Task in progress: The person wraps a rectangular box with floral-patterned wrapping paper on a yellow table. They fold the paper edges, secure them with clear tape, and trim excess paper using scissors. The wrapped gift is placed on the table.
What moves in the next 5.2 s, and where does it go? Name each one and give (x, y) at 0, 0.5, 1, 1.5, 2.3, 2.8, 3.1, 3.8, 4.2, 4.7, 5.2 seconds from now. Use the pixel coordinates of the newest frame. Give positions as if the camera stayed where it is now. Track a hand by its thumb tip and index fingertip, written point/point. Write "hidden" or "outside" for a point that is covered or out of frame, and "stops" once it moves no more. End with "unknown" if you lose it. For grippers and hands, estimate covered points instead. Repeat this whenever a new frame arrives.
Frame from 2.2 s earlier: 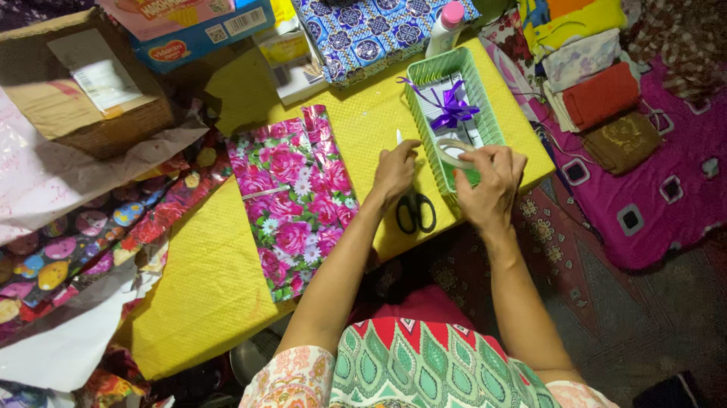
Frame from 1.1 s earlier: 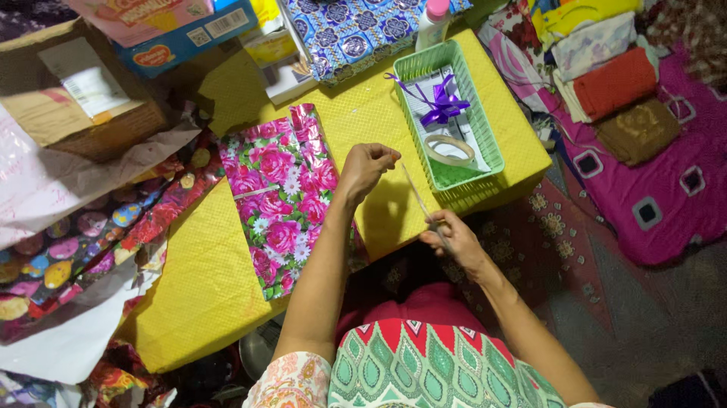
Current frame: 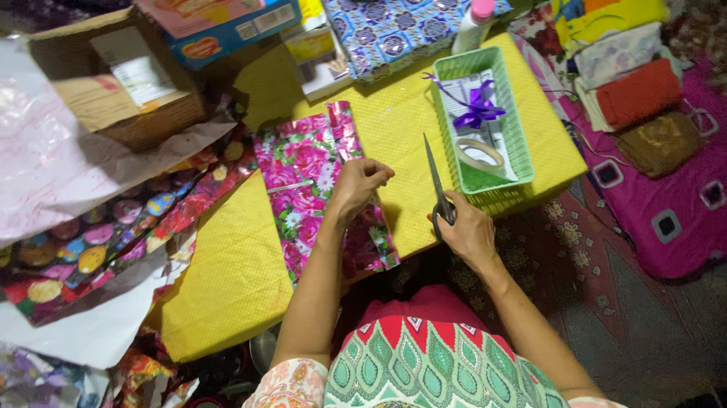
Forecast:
black-handled scissors: (440, 197) (419, 177) stops
small strip of clear tape: (393, 177) (384, 210) (380, 216) (385, 216) (373, 223) (365, 224) (367, 224) (362, 225) hidden hidden hidden
left hand: (388, 174)/(390, 174) (372, 213)/(378, 212) (369, 216)/(371, 221) (375, 217)/(378, 221) (367, 221)/(362, 228) (364, 223)/(357, 230) (364, 223)/(356, 229) (348, 221)/(359, 228) (350, 218)/(332, 224) (334, 225)/(318, 221) (344, 204)/(322, 175)
right hand: (435, 216)/(446, 197) (400, 205)/(392, 203) (395, 204)/(388, 203) (393, 215)/(391, 208) (380, 221)/(384, 213) (368, 220)/(375, 214) (369, 221)/(374, 211) (366, 224)/(384, 202) (367, 224)/(385, 201) (381, 216)/(390, 198) (350, 203)/(350, 166)

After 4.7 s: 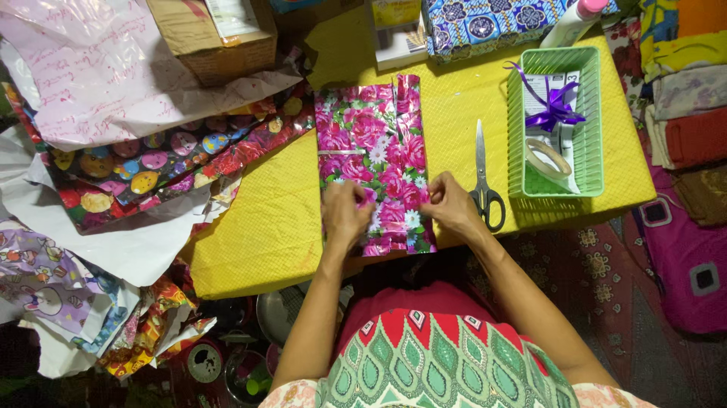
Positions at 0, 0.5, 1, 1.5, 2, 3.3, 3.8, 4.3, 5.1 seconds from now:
box wrapped in pink floral paper: (374, 164) (376, 165) (377, 158) (377, 166) (388, 164) (394, 181) stops
left hand: (373, 203)/(358, 195) (388, 185)/(373, 150) (344, 166)/(318, 141) (328, 131)/(304, 113) (347, 112)/(321, 89) (421, 123)/(417, 98) (420, 102)/(412, 103) (418, 102)/(412, 92) (372, 113)/(363, 107)
right hand: (422, 205)/(435, 190) (394, 185)/(403, 148) (423, 159)/(431, 129) (432, 151)/(439, 112) (426, 108)/(441, 73) (429, 102)/(440, 86) (420, 110)/(433, 91) (420, 108)/(445, 71) (419, 109)/(423, 99)

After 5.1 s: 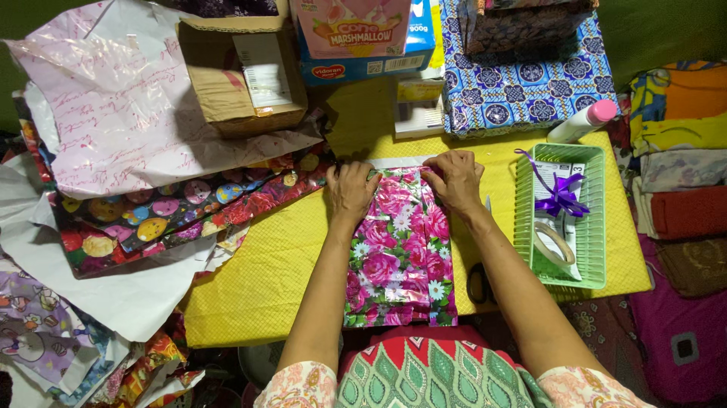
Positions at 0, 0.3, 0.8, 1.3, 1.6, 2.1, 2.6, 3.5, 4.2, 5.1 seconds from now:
left hand: (379, 175)/(370, 167) (376, 173)/(366, 167) (373, 169)/(366, 167) (425, 184)/(428, 163) (439, 180)/(433, 166) (440, 180)/(421, 168) (400, 175)/(393, 159) (353, 173)/(356, 170) (357, 168)/(356, 177) (353, 171)/(358, 185)
right hand: (422, 176)/(427, 166) (422, 176)/(425, 166) (408, 183)/(391, 166) (462, 162)/(455, 145) (447, 185)/(441, 165) (449, 180)/(436, 168) (430, 184)/(429, 172) (432, 181)/(427, 167) (437, 178)/(433, 160) (442, 176)/(442, 164)

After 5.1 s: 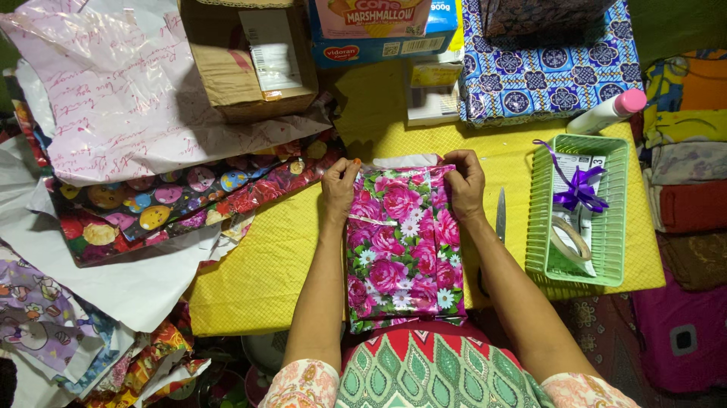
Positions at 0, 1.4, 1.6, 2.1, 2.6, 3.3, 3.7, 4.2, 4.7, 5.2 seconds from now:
box wrapped in pink floral paper: (403, 244) (403, 253) (404, 254) (409, 243) (390, 209) (356, 226) (341, 231) (356, 229) (363, 230) (436, 212)
left hand: (355, 165)/(361, 180) (379, 179)/(375, 181) (379, 181)/(371, 181) (373, 214)/(360, 197) (396, 155)/(394, 127) (410, 200)/(395, 166) (403, 195)/(393, 169) (326, 223)/(288, 206) (338, 224)/(305, 210) (387, 197)/(356, 178)
right hand: (448, 171)/(448, 159) (423, 173)/(423, 172) (423, 172)/(425, 172) (451, 196)/(457, 161) (453, 205)/(463, 184) (437, 209)/(426, 206) (413, 231)/(416, 201) (448, 205)/(442, 192) (443, 215)/(434, 206) (518, 232)/(512, 191)

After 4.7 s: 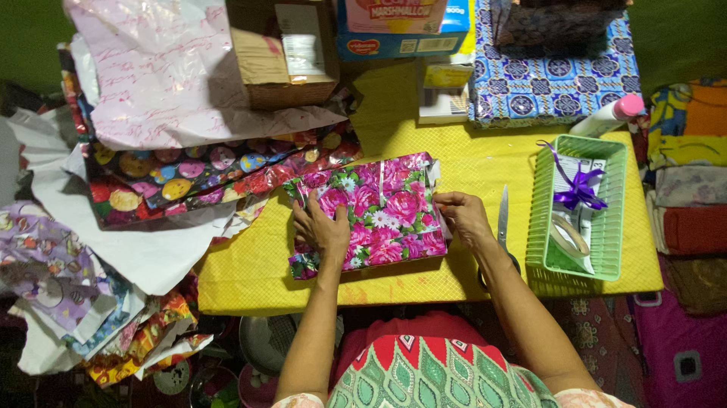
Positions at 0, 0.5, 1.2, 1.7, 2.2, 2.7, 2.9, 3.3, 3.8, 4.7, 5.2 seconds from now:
box wrapped in pink floral paper: (366, 215) (437, 195) (438, 172) (410, 185) (399, 190) (408, 188) (408, 186) (408, 179) (410, 192) (405, 218) (404, 222)
left hand: (343, 207)/(312, 192) (391, 180)/(364, 160) (378, 156)/(370, 138) (370, 171)/(336, 156) (364, 183)/(337, 162) (345, 187)/(343, 180) (339, 181)/(335, 175) (347, 210)/(348, 208) (345, 153)/(336, 142) (367, 175)/(358, 159) (367, 171)/(360, 162)
right hand: (444, 208)/(436, 199) (514, 212)/(510, 177) (494, 187)/(483, 136) (477, 177)/(478, 148) (448, 186)/(472, 150) (451, 186)/(477, 152) (446, 179)/(464, 143) (428, 146)/(433, 123) (448, 178)/(465, 174) (386, 168)/(381, 147) (387, 163)/(396, 151)

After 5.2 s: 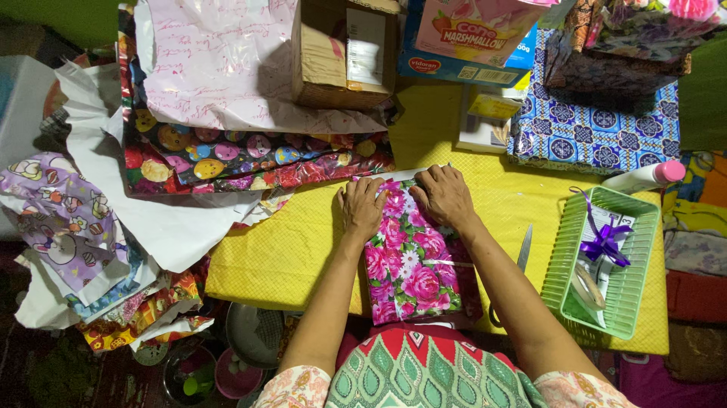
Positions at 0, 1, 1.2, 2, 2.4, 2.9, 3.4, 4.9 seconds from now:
left hand: (387, 192)/(382, 181) (438, 189)/(436, 171) (447, 192)/(440, 180) (446, 192)/(447, 177) (447, 188)/(448, 173) (449, 190)/(452, 175) (447, 189)/(449, 176) (386, 171)/(378, 162)
right hand: (412, 189)/(421, 178) (462, 173)/(449, 155) (471, 181)/(449, 169) (463, 159)/(461, 167) (466, 169)/(460, 161) (461, 170)/(447, 164) (466, 174)/(467, 162) (441, 181)/(442, 166)

